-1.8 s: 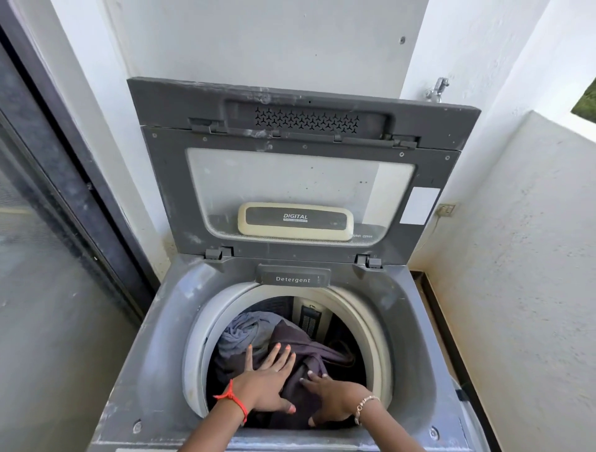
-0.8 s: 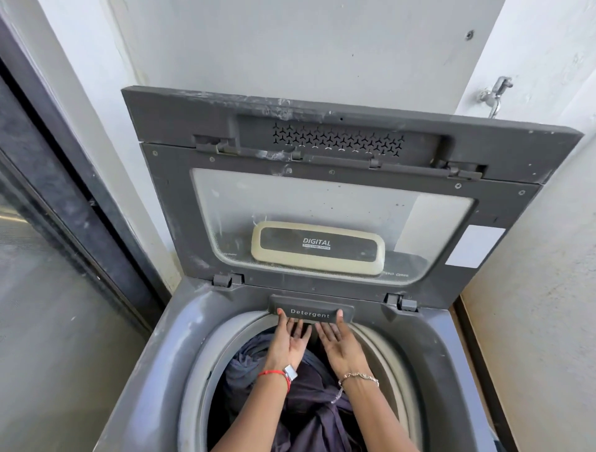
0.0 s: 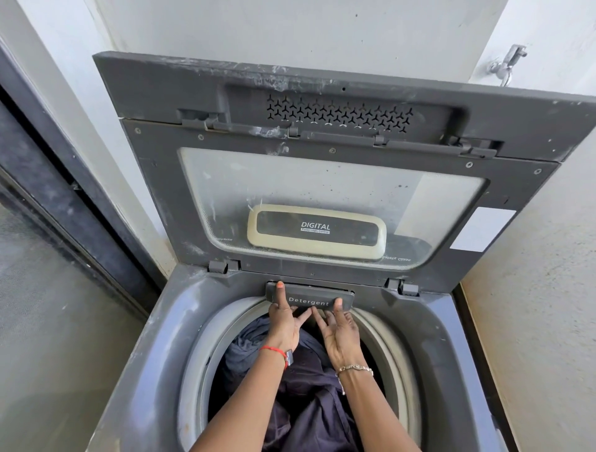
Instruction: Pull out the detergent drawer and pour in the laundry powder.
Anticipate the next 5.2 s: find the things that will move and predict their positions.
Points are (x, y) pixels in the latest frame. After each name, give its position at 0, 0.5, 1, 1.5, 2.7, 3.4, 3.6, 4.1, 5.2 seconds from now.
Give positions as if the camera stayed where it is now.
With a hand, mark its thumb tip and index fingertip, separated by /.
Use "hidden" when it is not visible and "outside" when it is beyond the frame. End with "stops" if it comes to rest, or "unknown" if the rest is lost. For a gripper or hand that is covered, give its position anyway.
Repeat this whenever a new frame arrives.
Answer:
grey detergent drawer: (309, 298) (309, 312) (308, 310) (301, 307) stops
orange laundry powder packet: hidden hidden hidden hidden hidden hidden hidden outside (372, 357)
left hand: (280, 283)/(286, 292) (279, 310)/(291, 313) (305, 323)/(310, 341) (528, 341)/(505, 352) outside outside outside outside (327, 321)/(340, 322)
right hand: (331, 304)/(333, 305) (333, 326)/(333, 332) (341, 350)/(337, 346) (534, 395)/(520, 381) outside unknown

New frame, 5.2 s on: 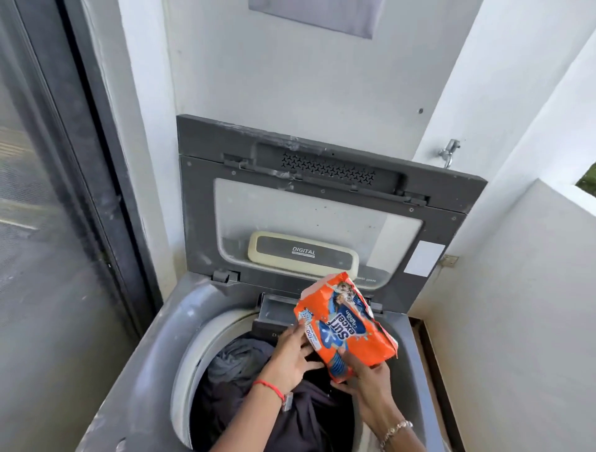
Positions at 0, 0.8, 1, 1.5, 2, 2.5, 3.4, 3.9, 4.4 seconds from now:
orange laundry powder packet: (344, 326) (328, 304) (330, 301) (328, 303) (326, 303) (326, 303) (482, 306) outside outside
left hand: (309, 323)/(320, 325) (291, 343)/(302, 340) (293, 345)/(301, 343) (295, 345)/(301, 343) (295, 347)/(302, 346) (296, 349)/(303, 347) (421, 312)/(415, 298) outside outside
right hand: (338, 354)/(346, 346) (347, 329)/(352, 305) (347, 327)/(352, 303) (348, 328)/(350, 302) (348, 326)/(347, 305) (353, 321)/(351, 307) (442, 332)/(421, 318) outside outside

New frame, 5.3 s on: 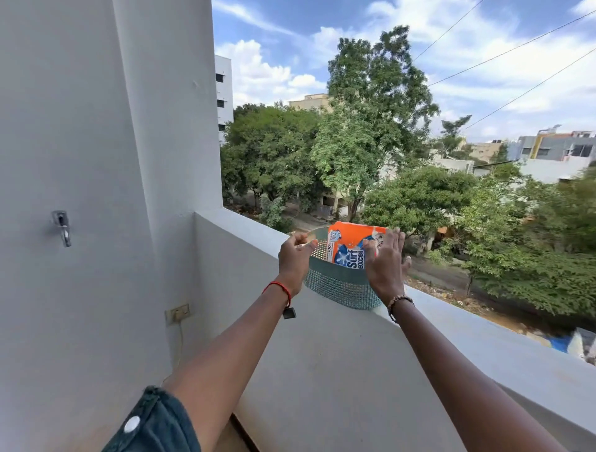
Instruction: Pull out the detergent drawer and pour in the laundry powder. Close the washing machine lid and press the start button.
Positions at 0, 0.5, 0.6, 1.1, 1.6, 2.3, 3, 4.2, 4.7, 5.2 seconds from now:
orange laundry powder packet: (355, 247) (287, 266) hidden hidden hidden hidden hidden hidden hidden hidden
left hand: (314, 240)/(307, 237) (2, 413)/(9, 367) outside outside outside outside unknown
right hand: (367, 240)/(390, 226) (85, 405)/(109, 363) outside outside outside outside outside unknown

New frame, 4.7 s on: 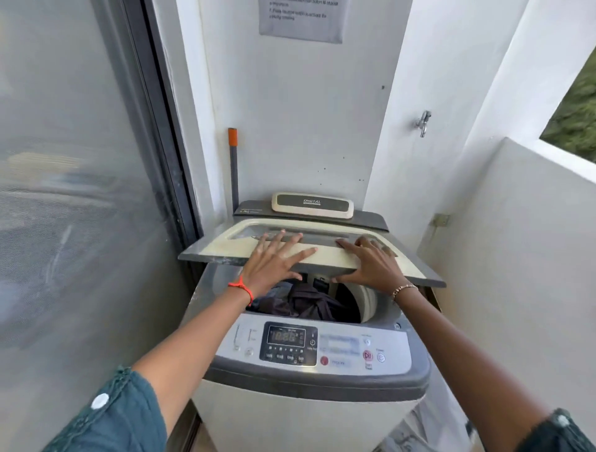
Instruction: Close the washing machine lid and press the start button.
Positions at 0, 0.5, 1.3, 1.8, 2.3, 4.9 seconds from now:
washing machine lid with glass window: (312, 242) (308, 261) (307, 267) stops
left hand: (298, 280)/(313, 247) (294, 304)/(308, 276) (293, 309)/(306, 288) (293, 311)/(297, 276) (292, 309)/(299, 277) (278, 296)/(305, 300)
right hand: (333, 280)/(338, 238) (328, 317)/(327, 267) (327, 314)/(331, 278) (370, 361)/(381, 307) (376, 360)/(386, 300) (269, 352)/(303, 316)

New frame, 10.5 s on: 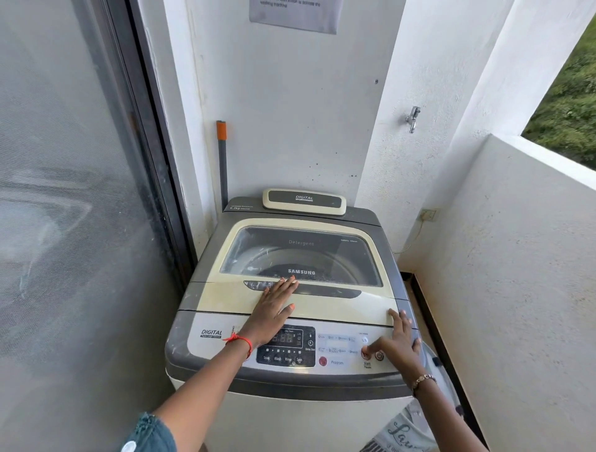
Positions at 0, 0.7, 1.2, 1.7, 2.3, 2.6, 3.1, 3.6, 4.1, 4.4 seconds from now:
left hand: (293, 302)/(297, 277) (251, 285)/(242, 261) (253, 283)/(246, 262) (253, 282)/(246, 268) (253, 280)/(247, 267) (254, 280)/(247, 268) (254, 280)/(246, 268) (252, 281)/(244, 262) (259, 275)/(247, 256) (276, 287)/(268, 260)
right hand: (368, 350)/(385, 310) (343, 291)/(358, 272) (344, 291)/(356, 273) (344, 290)/(354, 278) (343, 289)/(353, 280) (344, 289)/(353, 279) (344, 290)/(354, 280) (344, 291)/(356, 274) (325, 288)/(342, 269) (312, 297)/(330, 271)

